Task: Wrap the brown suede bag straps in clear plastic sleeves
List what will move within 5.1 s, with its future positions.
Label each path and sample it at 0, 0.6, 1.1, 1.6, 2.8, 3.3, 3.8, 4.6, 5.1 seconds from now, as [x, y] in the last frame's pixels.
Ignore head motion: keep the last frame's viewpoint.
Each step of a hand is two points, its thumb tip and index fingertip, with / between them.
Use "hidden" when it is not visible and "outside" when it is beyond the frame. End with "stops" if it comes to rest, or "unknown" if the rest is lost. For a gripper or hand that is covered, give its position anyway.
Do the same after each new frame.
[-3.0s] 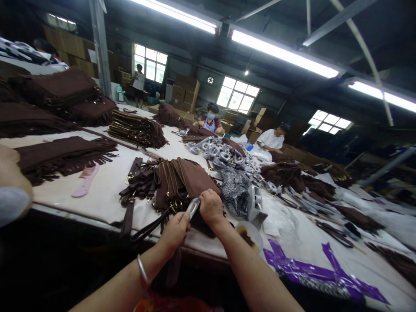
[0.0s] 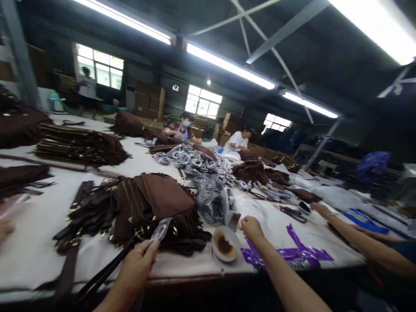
brown strap in clear plastic sleeve: [155, 241] [154, 244] [153, 242] [148, 249] [148, 252] [153, 248] [145, 274] [147, 276] [148, 282]
left hand: [162, 240]/[159, 252] [153, 249]/[154, 253] [149, 251]/[149, 254] [149, 249]/[151, 254] [148, 253]/[151, 253] [151, 253]/[147, 235] [152, 233]/[151, 241] [155, 238]/[154, 244] [160, 247]/[158, 251]

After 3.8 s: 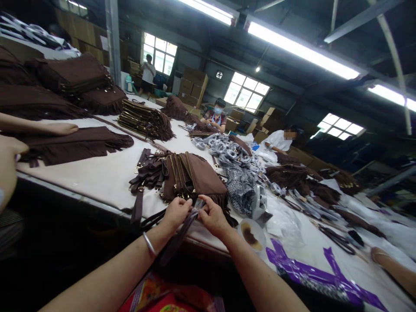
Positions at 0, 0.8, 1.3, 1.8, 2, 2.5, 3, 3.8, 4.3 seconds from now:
brown strap in clear plastic sleeve: [185, 228] [186, 229] [188, 234] [188, 240] [188, 237] [194, 214] [198, 209] [188, 248] [186, 253]
left hand: [193, 200]/[190, 206] [195, 205]/[193, 209] [198, 213]/[196, 215] [200, 216]/[195, 212] [196, 210]/[194, 209] [199, 214]/[191, 204] [200, 211]/[200, 215] [203, 217]/[201, 223] [201, 219]/[200, 228]
right hand: [201, 212]/[198, 198] [201, 213]/[199, 197] [201, 214]/[199, 199] [201, 213]/[201, 199] [202, 213]/[201, 199] [203, 214]/[202, 199] [201, 213]/[201, 197] [205, 217]/[207, 201] [202, 220]/[208, 198]

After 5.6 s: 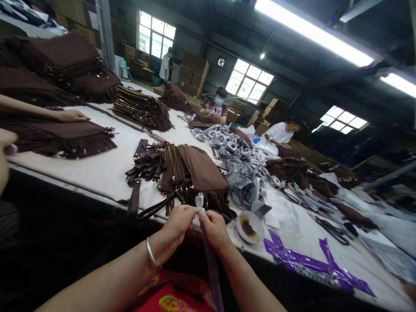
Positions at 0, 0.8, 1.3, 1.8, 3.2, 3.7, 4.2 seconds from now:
brown strap in clear plastic sleeve: [208, 247] [198, 237] [197, 232] [204, 203] [204, 220] stops
piece of clear tape: hidden hidden hidden hidden [269, 207] [269, 213] [279, 217]
left hand: [197, 211]/[196, 215] [191, 201]/[194, 196] [208, 196]/[199, 205] [208, 196]/[205, 202] unknown
right hand: [200, 213]/[202, 224] [199, 215]/[197, 226] [202, 207]/[197, 210] unknown

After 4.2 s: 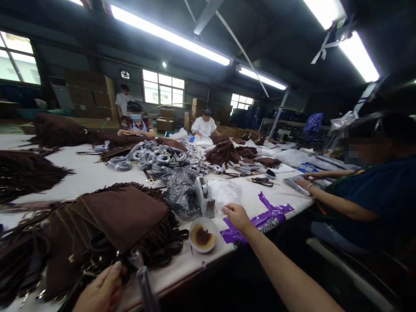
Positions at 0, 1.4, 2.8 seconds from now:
brown strap in clear plastic sleeve: [145, 288] outside outside
piece of clear tape: [220, 210] outside outside
left hand: [123, 263]/[126, 274] [105, 285]/[113, 286] [110, 278]/[114, 279]
right hand: [223, 209]/[223, 214] [130, 300]/[139, 304] [132, 306]/outside

